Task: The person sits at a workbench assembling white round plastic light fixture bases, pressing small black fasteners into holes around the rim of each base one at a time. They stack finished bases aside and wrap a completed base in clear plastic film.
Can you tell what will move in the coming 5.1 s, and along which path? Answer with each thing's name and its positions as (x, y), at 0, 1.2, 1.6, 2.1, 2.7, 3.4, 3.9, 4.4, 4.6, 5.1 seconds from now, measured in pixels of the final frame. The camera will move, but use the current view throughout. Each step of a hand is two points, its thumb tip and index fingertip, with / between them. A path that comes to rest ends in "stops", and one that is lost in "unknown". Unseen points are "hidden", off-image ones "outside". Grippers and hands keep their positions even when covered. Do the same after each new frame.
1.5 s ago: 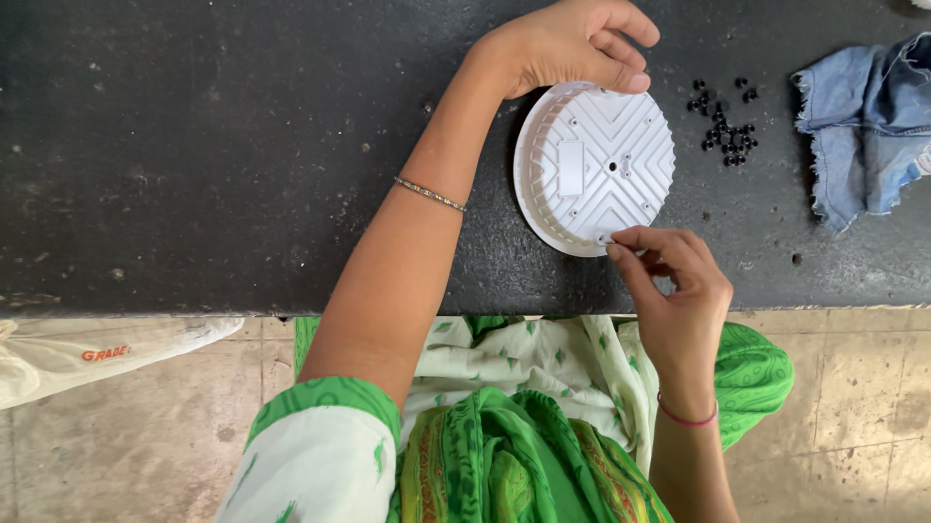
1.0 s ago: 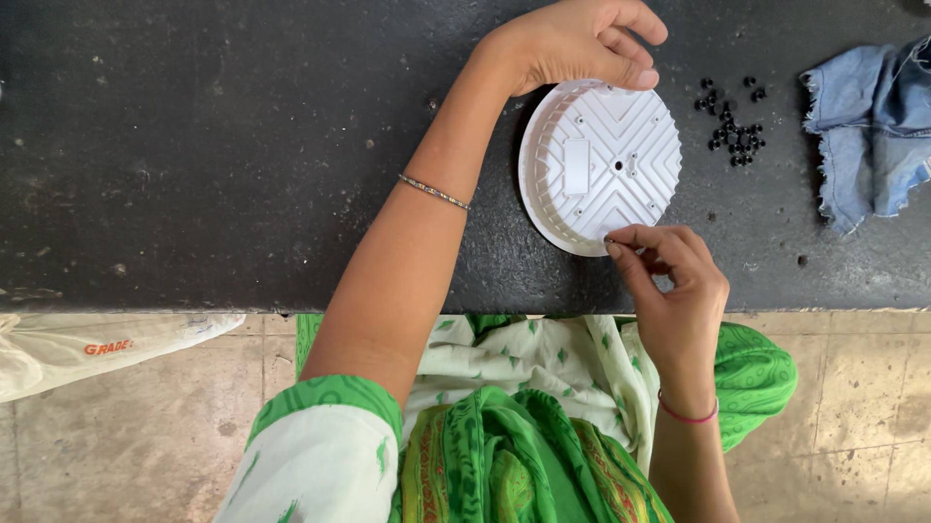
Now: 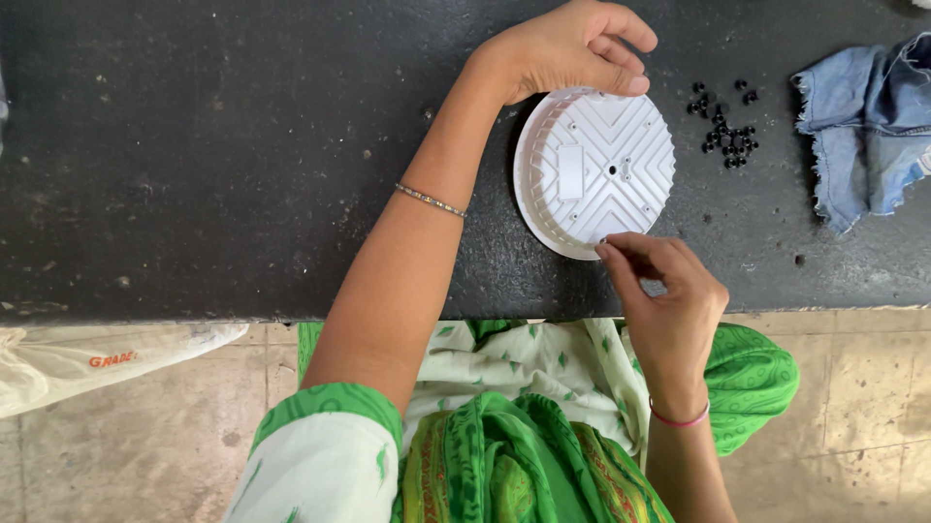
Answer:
tiny metal screw: (602, 241) (630, 85) (622, 82) hidden hidden hidden hidden hidden hidden hidden
left hand: (642, 92)/(647, 37) (599, 80)/(642, 48) (594, 79)/(637, 48) (594, 79)/(635, 46) (591, 79)/(634, 47) (588, 79)/(628, 51) (588, 69)/(635, 28) (576, 76)/(624, 42) stops
right hand: (606, 248)/(617, 238) (639, 93)/(644, 75) (633, 90)/(635, 70) (643, 95)/(639, 72) (626, 92)/(634, 74) (610, 91)/(626, 92) (613, 80)/(628, 81) (604, 85)/(618, 76) (613, 78)/(622, 67) (613, 93)/(608, 68)

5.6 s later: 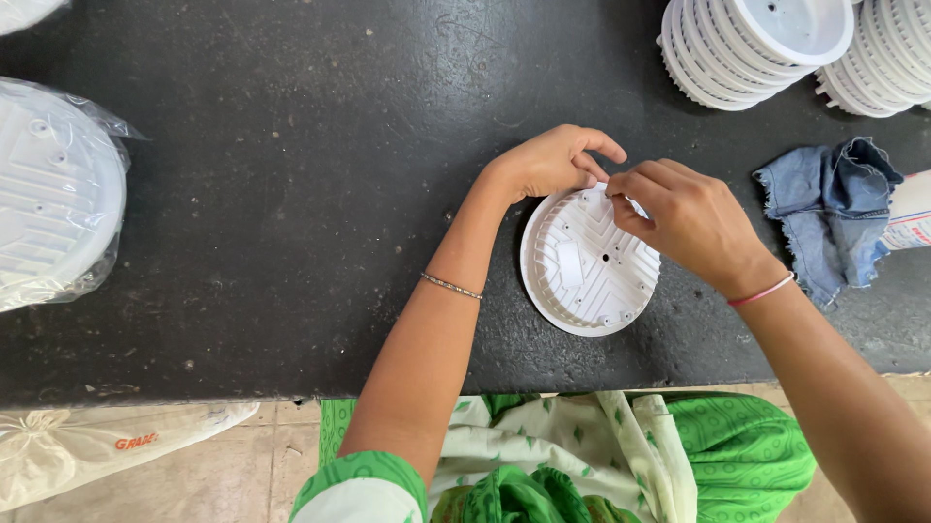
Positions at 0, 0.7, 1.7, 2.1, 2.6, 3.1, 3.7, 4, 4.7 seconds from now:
white round plastic fixture base: (591, 259) (592, 258) (591, 258) (590, 258) (591, 259) (590, 259) (589, 278) (596, 281) (582, 274)
left hand: (585, 185)/(620, 158) (588, 185)/(621, 157) (586, 183)/(619, 156) (586, 183)/(620, 156) (585, 185)/(618, 158) (589, 182)/(619, 157) (616, 198)/(615, 195) (618, 202)/(620, 189) (603, 191)/(605, 176)
right hand: (618, 205)/(615, 190) (600, 204)/(597, 189) (610, 200)/(604, 185) (590, 195)/(601, 187) (593, 197)/(603, 191) (692, 210)/(697, 211) (724, 296)/(727, 296) (736, 306)/(746, 300) (731, 261)/(729, 243)

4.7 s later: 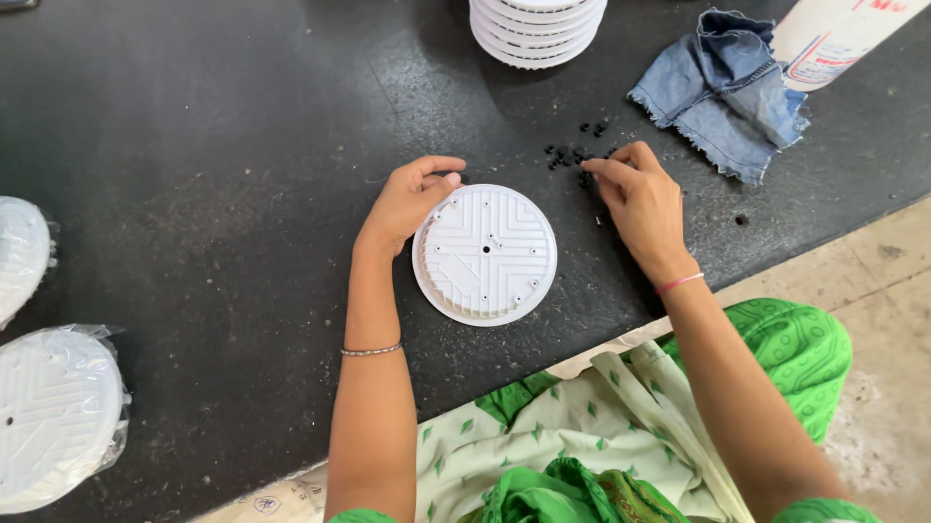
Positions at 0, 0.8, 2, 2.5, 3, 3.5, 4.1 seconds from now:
small black fastener: (586, 176) (508, 234) (477, 252) (475, 253) (487, 248) (492, 249) (498, 250)
right hand: (598, 180)/(587, 166) (522, 237)/(517, 223) (491, 256)/(480, 244) (491, 243)/(485, 223) (486, 254)/(457, 173) (491, 247)/(451, 171) (608, 226)/(618, 193)

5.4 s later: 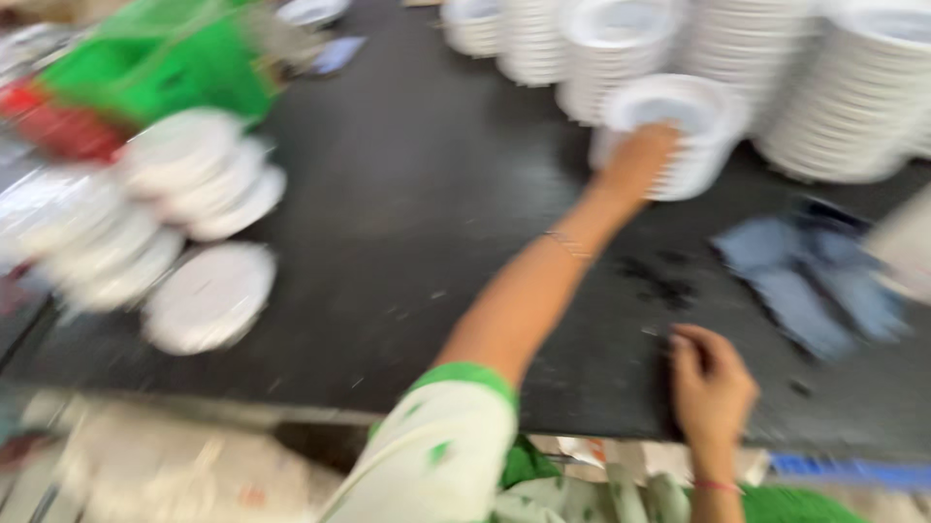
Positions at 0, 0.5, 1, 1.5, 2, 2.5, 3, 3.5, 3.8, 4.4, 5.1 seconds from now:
white round plastic fixture base: (669, 113) (652, 117) (636, 121) (620, 125) stops
white round plastic fixture base: (209, 296) (209, 296) (258, 272) (513, 319) (520, 313) (489, 319) (470, 325) (475, 311) (497, 295) (509, 299) (452, 317)
clear plastic bag: (209, 296) (209, 296) (262, 269) (512, 313) (522, 306) (495, 311) (478, 319) (478, 307) (502, 289) (514, 294) (463, 309)
left hand: (690, 142)/(697, 131) (411, 179)/(387, 145) (213, 255)/(197, 255) (427, 292)/(436, 289) (461, 308)/(462, 303) (447, 312)/(441, 306) (420, 291)/(418, 291) (445, 268)/(449, 245) (483, 308)/(486, 258) (488, 299)/(485, 290) (448, 284)/(447, 277)
right hand: (685, 342)/(688, 335) (686, 318)/(684, 313) (666, 325)/(665, 319) (552, 319)/(576, 285) (556, 339)/(573, 298) (510, 360)/(536, 312) (516, 361)/(534, 321) (498, 351)/(537, 294) (503, 314)/(514, 265) (535, 312)/(538, 304) (494, 337)/(519, 297)

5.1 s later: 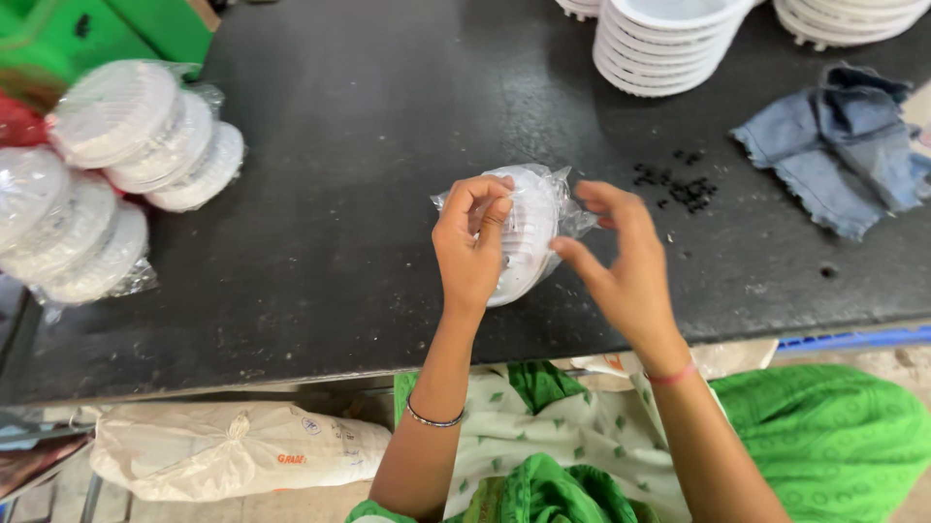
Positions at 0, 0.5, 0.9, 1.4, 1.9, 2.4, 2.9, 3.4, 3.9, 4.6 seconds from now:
white round plastic fixture base: (515, 235) (522, 251) (569, 247) (569, 247) (517, 254) (515, 256) (540, 237) (528, 233) stops
clear plastic bag: (522, 227) (532, 254) (577, 249) (590, 253) (547, 257) (538, 256) (419, 237) (458, 315) (554, 319) hidden
left hand: (508, 200)/(504, 193) (572, 225)/(563, 221) (473, 221)/(468, 216) (490, 236)/(477, 226) (464, 251)/(459, 246) (444, 246)/(446, 248) (320, 244)/(325, 238) (446, 319)/(444, 276) (528, 328)/(538, 309) (671, 307)/(689, 262)
right hand: (565, 248)/(589, 202) (627, 298)/(582, 266) (629, 297)/(664, 234) (660, 273)/(673, 257) (644, 264)/(653, 226) (589, 266)/(586, 265) (608, 245)/(606, 246) (622, 249)/(635, 224) (559, 378)/(545, 324) (799, 385)/(788, 380)

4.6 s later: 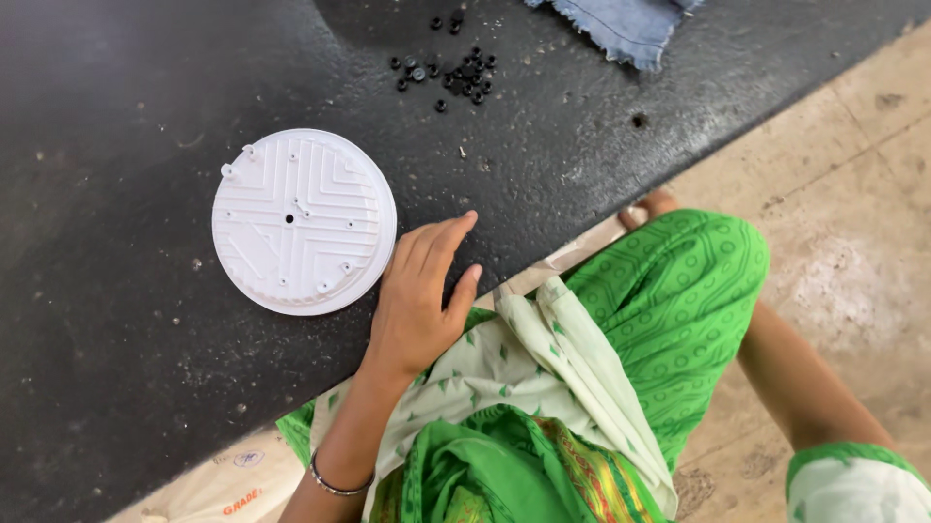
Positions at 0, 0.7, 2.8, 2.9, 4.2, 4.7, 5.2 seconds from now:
white round plastic fixture base: (303, 221) (303, 221) (303, 221) (286, 160) (281, 197) stops
left hand: (473, 271)/(467, 215) (517, 237)/(517, 190) (152, 109)/(152, 84) (157, 92)/(181, 76) (170, 142)/(188, 129) stops
right hand: (660, 225)/(650, 224) (690, 251)/(683, 246) (771, 179)/(777, 164) unknown

